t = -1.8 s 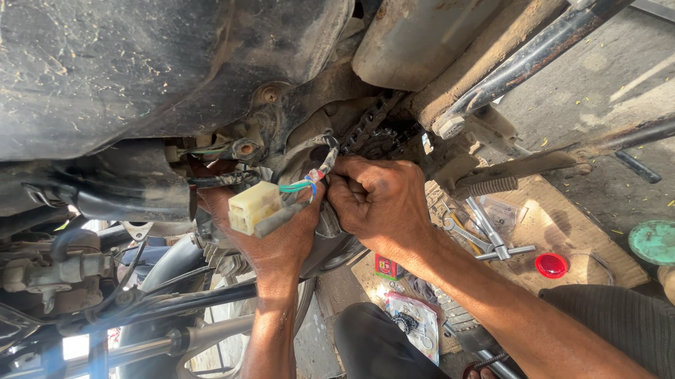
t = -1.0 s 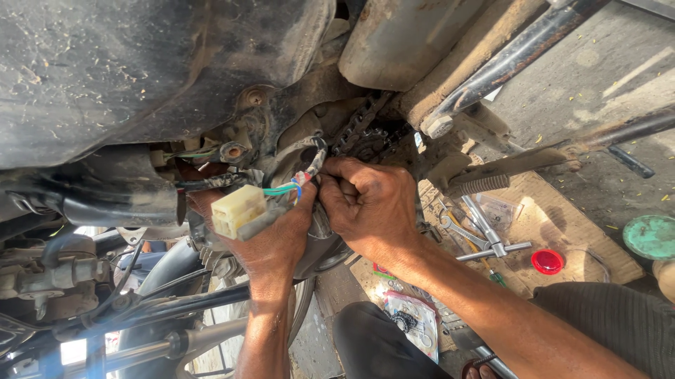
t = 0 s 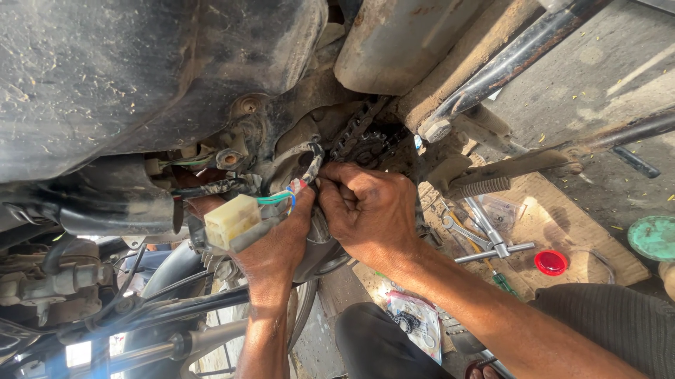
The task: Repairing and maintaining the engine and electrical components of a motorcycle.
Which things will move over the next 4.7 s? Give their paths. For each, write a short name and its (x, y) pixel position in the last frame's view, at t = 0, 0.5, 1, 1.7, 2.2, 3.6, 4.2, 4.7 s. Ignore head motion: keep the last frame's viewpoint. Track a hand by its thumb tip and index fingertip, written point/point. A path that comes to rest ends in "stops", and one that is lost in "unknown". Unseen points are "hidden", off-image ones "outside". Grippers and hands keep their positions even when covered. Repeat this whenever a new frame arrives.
left hand: (305, 185)/(259, 187) (305, 188)/(260, 188) (309, 193)/(246, 184) (305, 195)/(239, 183) (309, 200)/(230, 181) (295, 195)/(219, 175) (288, 191)/(216, 171) (295, 205)/(259, 196)
right hand: (324, 182)/(320, 171) (324, 185)/(323, 175) (322, 188)/(322, 179) (319, 187)/(321, 182) (319, 195)/(327, 196) (314, 195)/(314, 192) (315, 191)/(313, 189) (314, 190)/(313, 185)

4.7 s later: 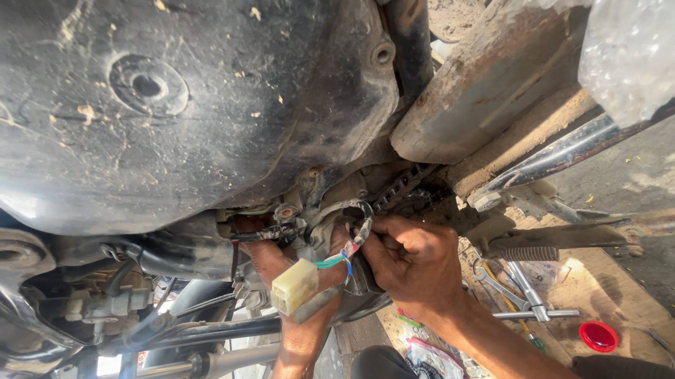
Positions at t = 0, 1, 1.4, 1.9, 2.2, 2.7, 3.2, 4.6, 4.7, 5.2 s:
left hand: (333, 234)/(300, 221) (346, 250)/(316, 239) (362, 245)/(321, 229) (344, 240)/(334, 227) (342, 237)/(278, 212) (352, 233)/(281, 202) (356, 235)/(289, 214) (350, 225)/(282, 202) stops
right hand: (367, 234)/(367, 228) (363, 234)/(364, 227) (363, 233)/(366, 228) (365, 232)/(370, 229) (363, 234)/(369, 232) (362, 235)/(373, 241) (361, 230)/(364, 227) (363, 224)/(368, 220) stops

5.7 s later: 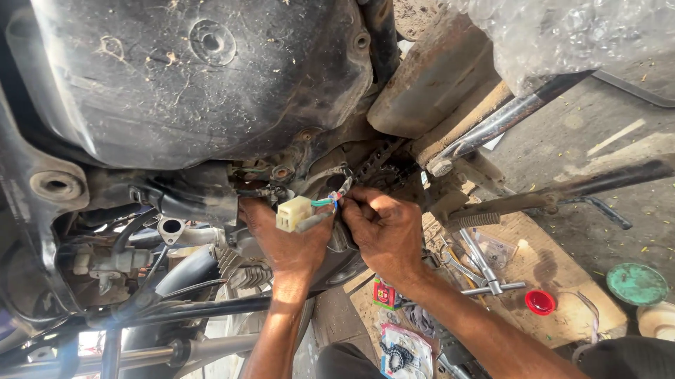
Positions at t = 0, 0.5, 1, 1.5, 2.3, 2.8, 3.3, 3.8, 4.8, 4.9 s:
black rubber wiring boot with harness plugs: (196, 194) (196, 194) (196, 194) (196, 194) (196, 194) (196, 194) (196, 194) (85, 187) (111, 200) (104, 198)
left hand: (330, 203)/(272, 178) (332, 207)/(270, 183) (331, 208)/(267, 183) (328, 209)/(266, 185) (311, 199)/(268, 182) (309, 193)/(291, 176) (278, 175)/(209, 137) (106, 188)/(124, 173) (104, 215)/(133, 187) (106, 211)/(141, 186)
right hand: (346, 201)/(343, 198) (344, 203)/(342, 204) (344, 208)/(342, 205) (338, 203)/(334, 200) (336, 203)/(334, 197) (375, 186)/(372, 183) (301, 207)/(316, 148) (228, 253)/(212, 203) (135, 351)/(144, 227) (144, 360)/(142, 237)

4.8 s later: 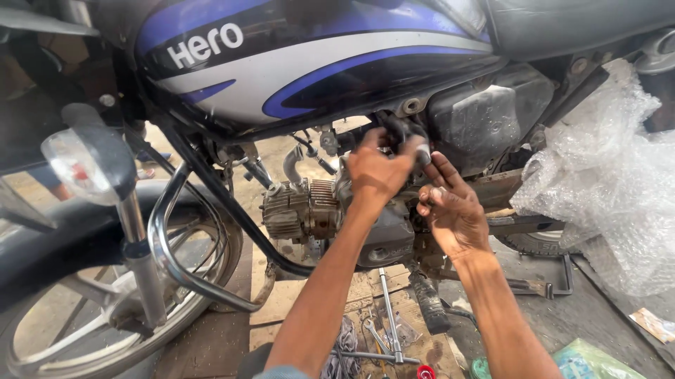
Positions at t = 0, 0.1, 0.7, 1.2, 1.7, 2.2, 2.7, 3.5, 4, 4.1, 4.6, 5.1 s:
white wiring connector with coloured wires: (482, 193) (482, 193) (482, 193) (482, 193) (482, 193) (442, 171) (440, 173) (453, 168) (454, 165) (451, 166) (442, 162) (427, 166)
black rubber wiring boot with harness plugs: (403, 135) (406, 132) (411, 144) (419, 141) (401, 130) (404, 123) (412, 127) (419, 136) (417, 144) stops
left hand: (411, 139)/(386, 135) (432, 141)/(395, 138) (412, 124)/(386, 121) (414, 114)/(387, 104) (420, 128)/(363, 124) (402, 115)/(367, 116) (389, 132)/(412, 116) (406, 143)/(404, 127) (415, 131)/(419, 129) (416, 132)/(418, 128) (411, 132)/(417, 132) (419, 141)/(432, 133)
right hand: (437, 194)/(436, 157) (430, 201)/(434, 160) (406, 210)/(423, 173) (414, 202)/(432, 158) (406, 193)/(422, 128) (421, 163)/(434, 139) (423, 166)/(427, 152) (446, 154)/(434, 145) (433, 161)/(429, 151) (429, 163)/(433, 155) (432, 169)/(431, 154) (434, 176)/(430, 161)

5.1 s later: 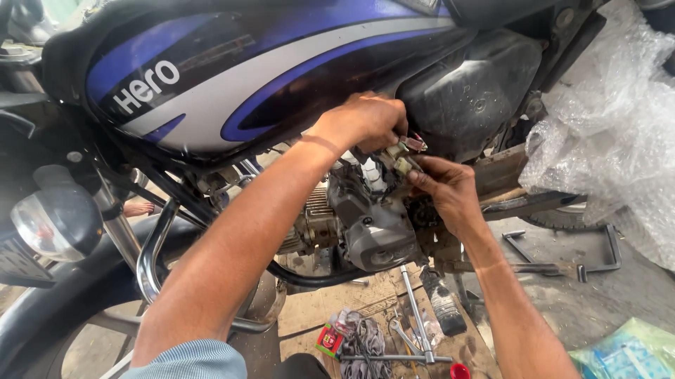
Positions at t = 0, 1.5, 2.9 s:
white wiring connector with coloured wires: (405, 166) (383, 156) (363, 164)
black rubber wiring boot with harness plugs: (392, 146) (387, 147) (380, 152)
right hand: (412, 176)/(408, 161) (401, 161)/(401, 166) (410, 159)/(406, 168)

